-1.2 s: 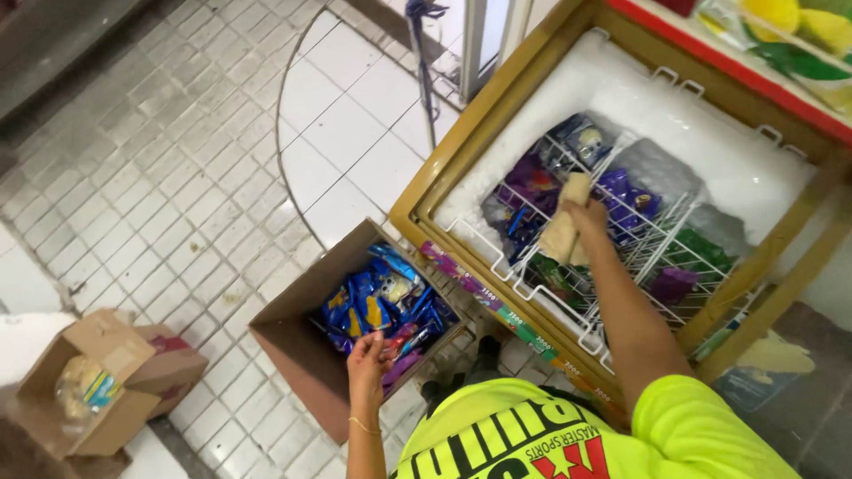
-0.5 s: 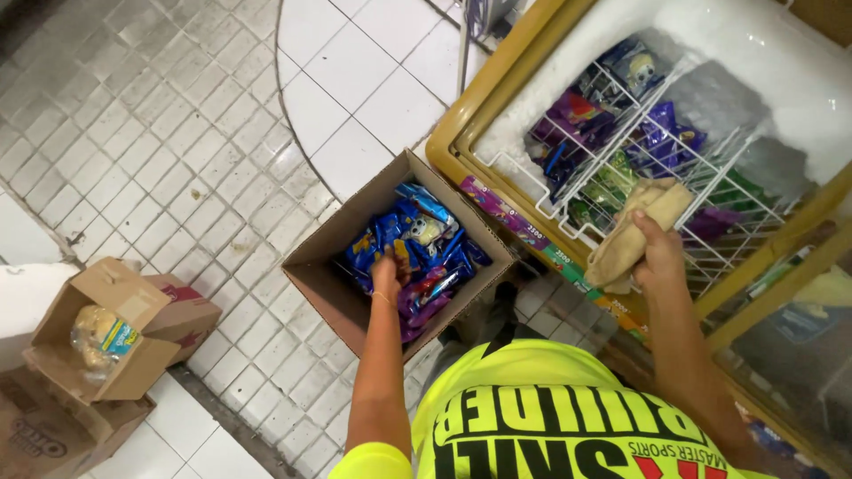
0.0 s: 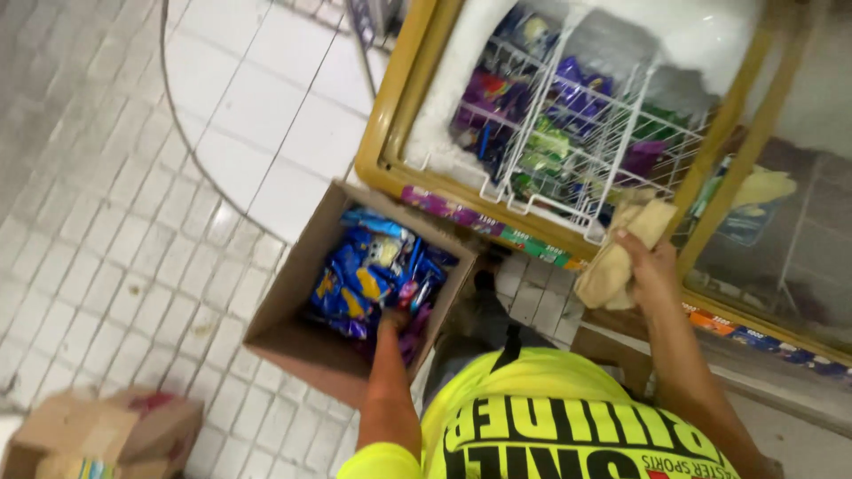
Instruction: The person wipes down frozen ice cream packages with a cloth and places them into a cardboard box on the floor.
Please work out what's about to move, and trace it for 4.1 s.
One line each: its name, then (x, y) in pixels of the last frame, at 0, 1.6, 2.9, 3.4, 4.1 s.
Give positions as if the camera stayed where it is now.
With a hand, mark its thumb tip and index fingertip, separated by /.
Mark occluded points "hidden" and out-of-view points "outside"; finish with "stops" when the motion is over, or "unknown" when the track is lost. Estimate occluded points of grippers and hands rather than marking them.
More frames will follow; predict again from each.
beige cloth: (623, 250) (593, 251) (458, 233) (492, 327) (437, 304)
purple watermelon ice cream pack: hidden (402, 338) (397, 291) (356, 300) (401, 352)
left hand: (410, 307)/(397, 296) (396, 354)/(387, 352) (402, 352)/(385, 355) (370, 349)/(355, 358) (387, 403)/(377, 401)
right hand: (624, 234)/(628, 230) (588, 240)/(595, 223) (434, 241)/(435, 204) (474, 343)/(453, 320) (426, 323)/(402, 294)

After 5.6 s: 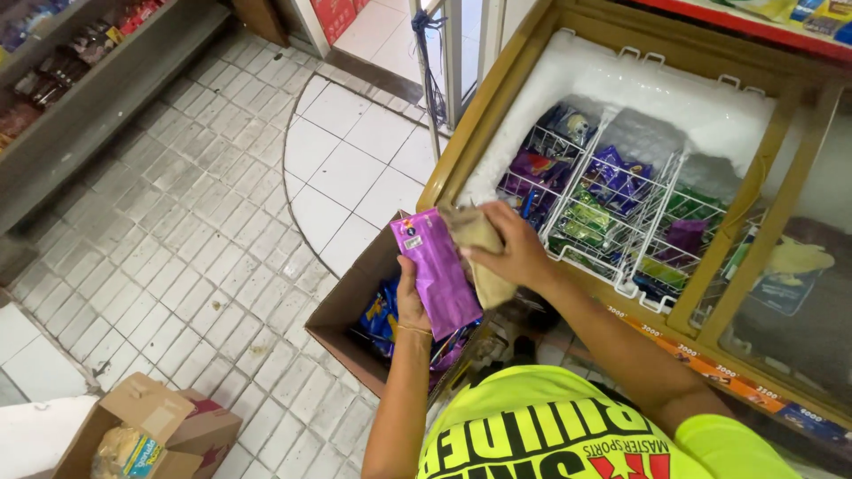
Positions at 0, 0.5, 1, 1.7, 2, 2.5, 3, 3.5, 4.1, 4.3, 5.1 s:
beige cloth: (481, 253) (462, 316) (465, 243) (461, 315) (481, 234) (469, 292) (508, 307) (498, 328) (507, 332) (522, 299) (525, 290)
purple watermelon ice cream pack: (437, 271) (377, 286) (432, 285) (421, 273) (448, 304) (423, 280) (435, 279) (435, 276) (432, 274) (448, 280) (472, 282)
left hand: (396, 261)/(434, 249) (341, 274)/(374, 244) (393, 267)/(429, 258) (387, 261)/(434, 251) (414, 281)/(460, 281) (391, 263)/(416, 252) (397, 256)/(436, 237) (398, 258)/(434, 233) (382, 254)/(426, 230) (424, 254)/(424, 242) (461, 286)/(443, 255)
right hand: (464, 257)/(470, 213) (460, 334)/(444, 308) (445, 248)/(450, 213) (457, 331)/(440, 301) (473, 239)/(468, 212) (458, 300)/(449, 271) (501, 317)/(489, 289) (489, 340)/(464, 307) (496, 343)/(478, 316) (519, 310)/(513, 288) (506, 296)/(510, 266)

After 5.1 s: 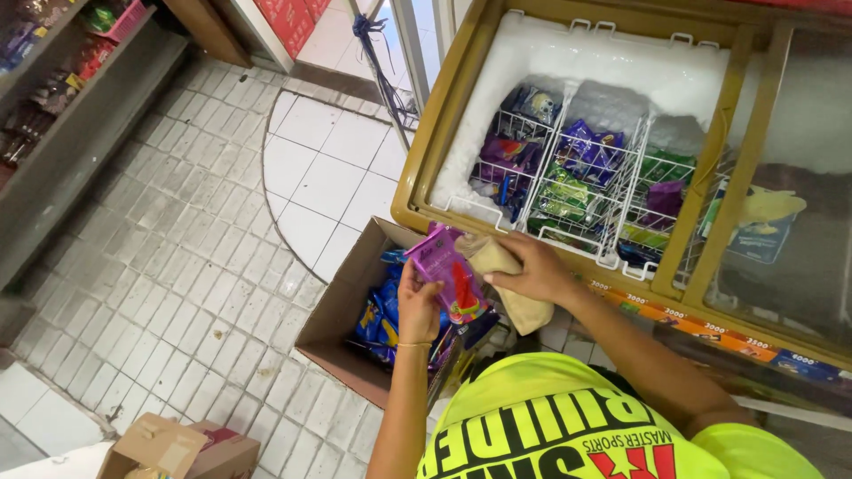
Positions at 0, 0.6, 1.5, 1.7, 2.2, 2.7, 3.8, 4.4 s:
beige cloth: (506, 277) (475, 262) (492, 268) (501, 290) (590, 298) (634, 279) (543, 263) (526, 320)
purple watermelon ice cream pack: (450, 277) (449, 295) (453, 264) (445, 245) (475, 230) (529, 188) (496, 152) (496, 152)
left hand: (443, 281)/(421, 252) (448, 292)/(428, 253) (425, 242)/(428, 237) (421, 227)/(416, 222) (443, 214)/(455, 216) (516, 192)/(516, 193) (368, 294)/(370, 293) (412, 333)/(411, 329)
right hand: (487, 285)/(489, 254) (460, 263)/(462, 233) (478, 276)/(469, 244) (499, 302)/(480, 276) (574, 300)/(569, 270) (621, 282)/(622, 261) (536, 270)/(530, 243) (523, 326)/(518, 299)

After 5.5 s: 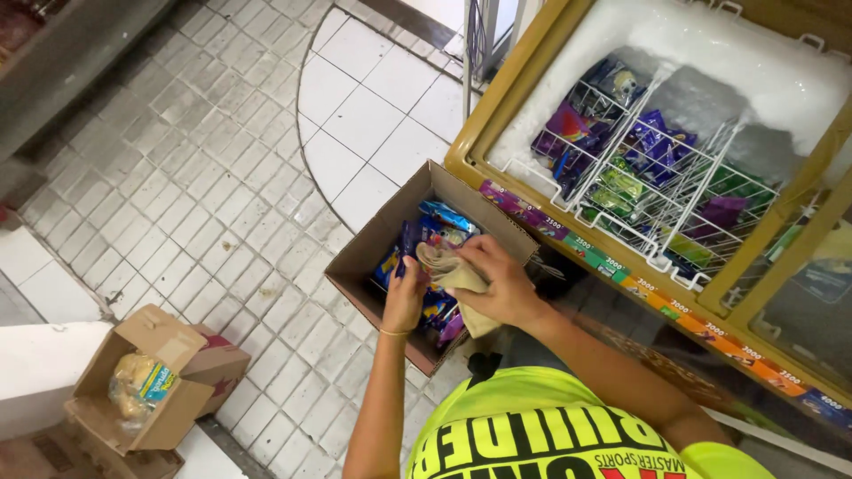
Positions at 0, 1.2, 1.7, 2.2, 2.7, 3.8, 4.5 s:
beige cloth: (459, 283) (551, 268) (547, 282) (554, 256) (562, 171) (542, 231) (528, 224)
purple watermelon ice cream pack: (410, 250) (479, 246) (473, 220) (492, 200) (522, 225) (498, 214) (474, 224)
left hand: (406, 256)/(414, 265) (441, 242)/(455, 240) (442, 202)/(473, 177) (457, 179)/(492, 155) (490, 187)/(534, 178) (506, 205)/(487, 195) (464, 218)/(460, 209)
right hand: (448, 295)/(453, 258) (533, 271)/(551, 251) (535, 294)/(530, 261) (556, 272)/(542, 239) (561, 185)/(556, 152) (515, 227)/(515, 206) (500, 221)/(508, 189)

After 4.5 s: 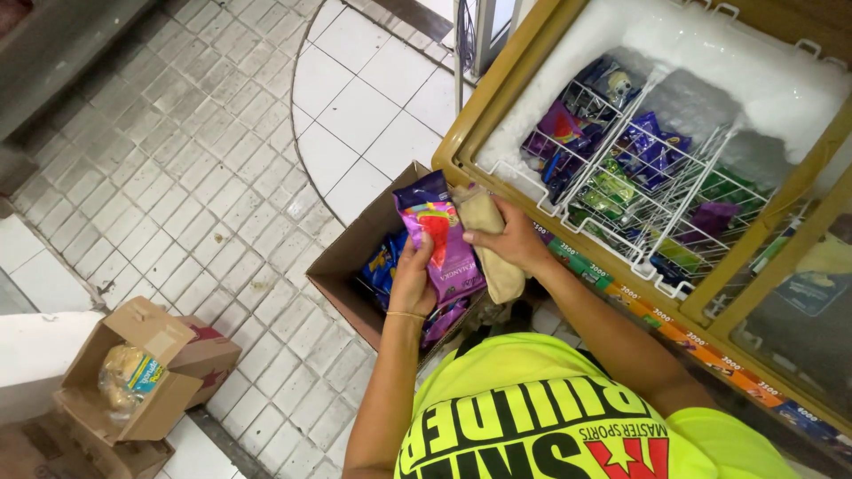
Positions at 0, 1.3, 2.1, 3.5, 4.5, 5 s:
beige cloth: (490, 242) (523, 237) (534, 272) (497, 291) (482, 296) (480, 316)
purple watermelon ice cream pack: (438, 239) (437, 218) (409, 217) (419, 219) (424, 244) (406, 237)
left hand: (427, 234)/(426, 223) (444, 230)/(439, 220) (413, 218)/(408, 215) (423, 225)/(416, 219) (404, 233)/(439, 208) (392, 216)/(436, 192)
right hand: (462, 239)/(472, 205) (504, 247)/(500, 210) (517, 280)/(513, 254) (489, 309)/(471, 279) (468, 306)/(460, 275) (488, 333)/(466, 311)

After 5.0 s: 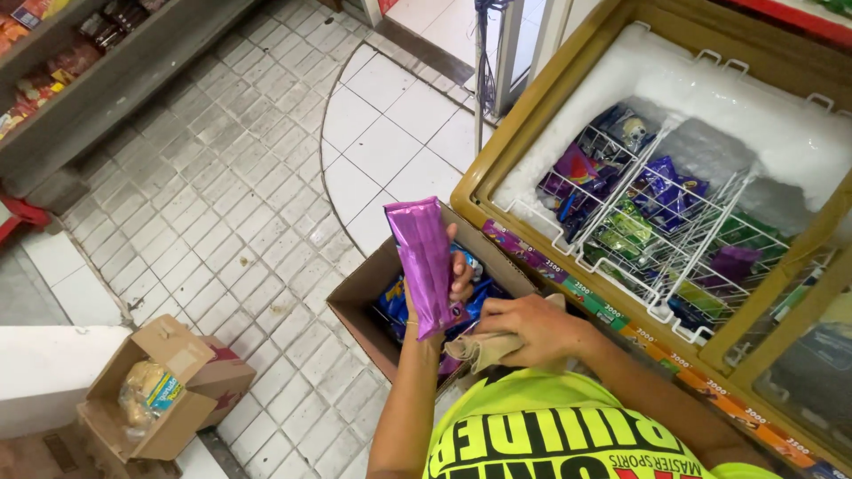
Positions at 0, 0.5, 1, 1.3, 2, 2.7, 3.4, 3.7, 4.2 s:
beige cloth: (493, 346) (511, 258) (563, 236) (574, 234) (613, 241) (689, 261) (735, 273) (712, 255) (597, 260)
purple watermelon ice cream pack: (423, 266) (471, 281) (477, 274) (484, 268) (497, 265) (565, 229) (592, 192) (597, 152) (597, 152)
left hand: (411, 246)/(453, 224) (467, 256)/(505, 268) (473, 260)/(521, 249) (468, 247)/(527, 243) (482, 236)/(521, 243) (556, 221)/(560, 224) (588, 195)/(584, 194) (597, 185)/(589, 187) (405, 261)/(402, 260)
right hand: (501, 364)/(480, 340) (508, 275)/(508, 244) (544, 233)/(554, 210) (556, 233)/(566, 212) (594, 239)/(609, 220) (668, 256)/(687, 245) (720, 264)/(732, 250) (691, 249)/(707, 239) (581, 260)/(582, 241)

